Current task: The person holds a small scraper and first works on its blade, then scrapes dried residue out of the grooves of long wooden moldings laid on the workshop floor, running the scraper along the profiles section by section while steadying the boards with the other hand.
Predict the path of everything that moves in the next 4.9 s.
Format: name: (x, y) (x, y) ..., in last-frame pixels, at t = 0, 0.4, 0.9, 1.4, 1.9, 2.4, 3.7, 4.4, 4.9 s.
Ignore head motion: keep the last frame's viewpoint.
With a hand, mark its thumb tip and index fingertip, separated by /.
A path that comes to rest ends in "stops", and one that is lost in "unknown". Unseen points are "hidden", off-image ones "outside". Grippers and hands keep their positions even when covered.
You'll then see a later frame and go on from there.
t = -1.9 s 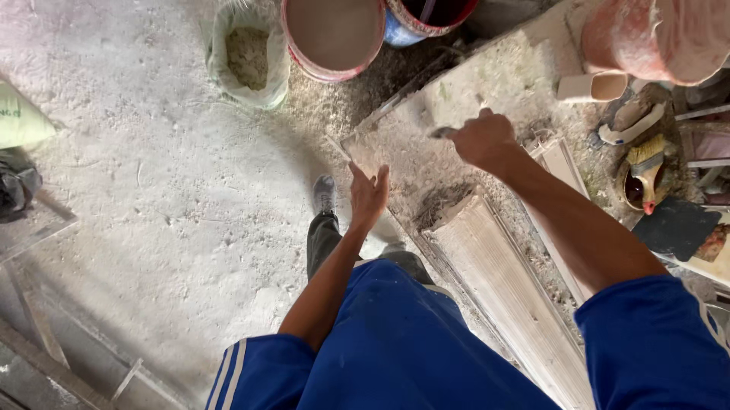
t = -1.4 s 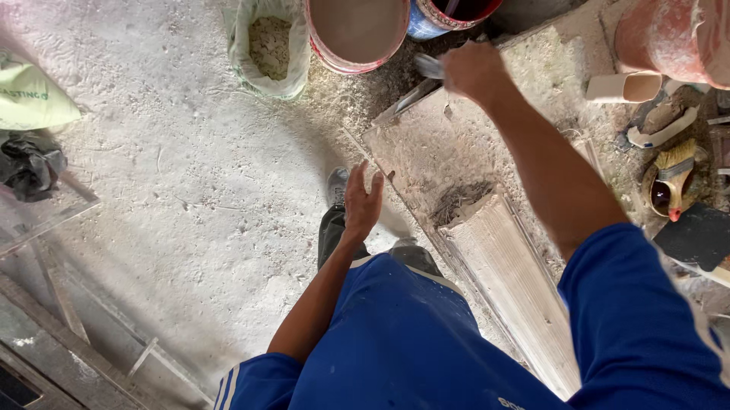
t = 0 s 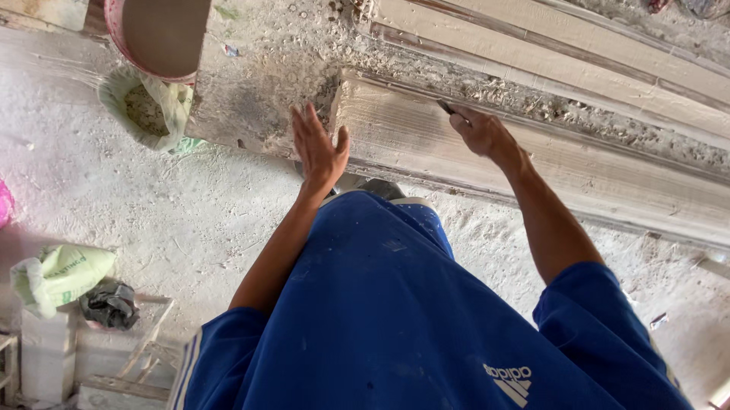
small metal scraper: (452, 112) (455, 111) (411, 97) (353, 80) (355, 86) (356, 81) (356, 62) (470, 162) (394, 108)
left hand: (345, 120)/(303, 95) (346, 73)/(309, 52) (334, 83)/(309, 63) (335, 84)/(311, 66) (336, 81)/(312, 64) (338, 80)/(314, 62) (359, 79)/(340, 55) (324, 92)/(309, 60) (356, 190)/(374, 135)
right hand: (455, 122)/(452, 112) (460, 116)/(451, 108) (396, 96)/(387, 90) (366, 84)/(360, 77) (373, 86)/(370, 86) (372, 85)/(366, 80) (366, 60)/(382, 70) (482, 137)/(470, 139) (409, 99)/(401, 95)

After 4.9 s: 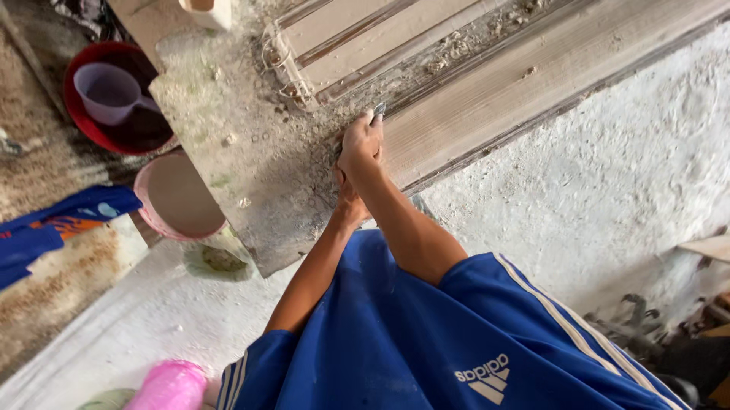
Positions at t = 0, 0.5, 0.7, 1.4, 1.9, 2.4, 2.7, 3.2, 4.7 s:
small metal scraper: (374, 116) (508, 52) (383, 115) outside (537, 27) outside outside outside outside
left hand: (399, 198)/(377, 147) (398, 201)/(378, 145) (392, 207)/(383, 152) (450, 126)/(424, 90) (431, 130)/(409, 99) (530, 75)/(513, 40) (630, 18)/outside (615, 18)/outside outside
right hand: (380, 99)/(371, 101) (519, 15)/(515, 22) (412, 74)/(416, 77) outside outside outside outside outside outside

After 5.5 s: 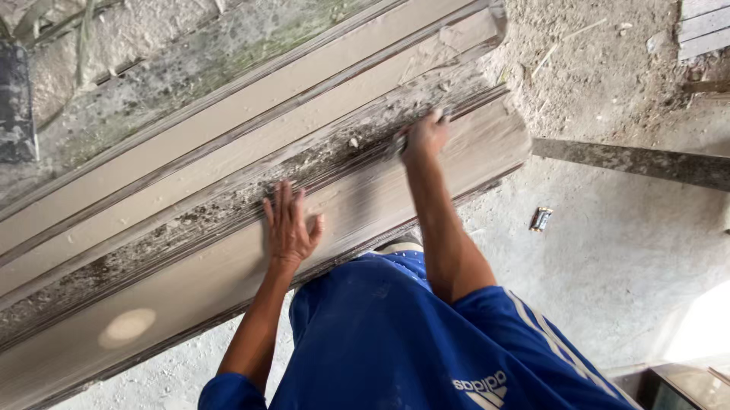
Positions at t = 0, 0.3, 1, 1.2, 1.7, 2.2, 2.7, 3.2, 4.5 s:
small metal scraper: (413, 137) (595, 64) (478, 110) (650, 33) (503, 73) (319, 153) (430, 93) (221, 181) (193, 206)
left hand: (322, 213)/(298, 185) (320, 208)/(296, 183) (308, 196)/(281, 179) (295, 195)/(267, 182) (264, 227)/(235, 265) (284, 211)/(235, 248) (303, 200)/(239, 239) (293, 197)/(240, 236) (181, 241)/(124, 291)
right hand: (459, 84)/(464, 89) (593, 47)/(585, 49) (461, 115)/(460, 106) (619, 36)/(614, 24) (508, 81)/(491, 77) (286, 172)/(303, 171) (384, 121)/(385, 110) (184, 204)/(221, 192) (162, 228)/(185, 212)

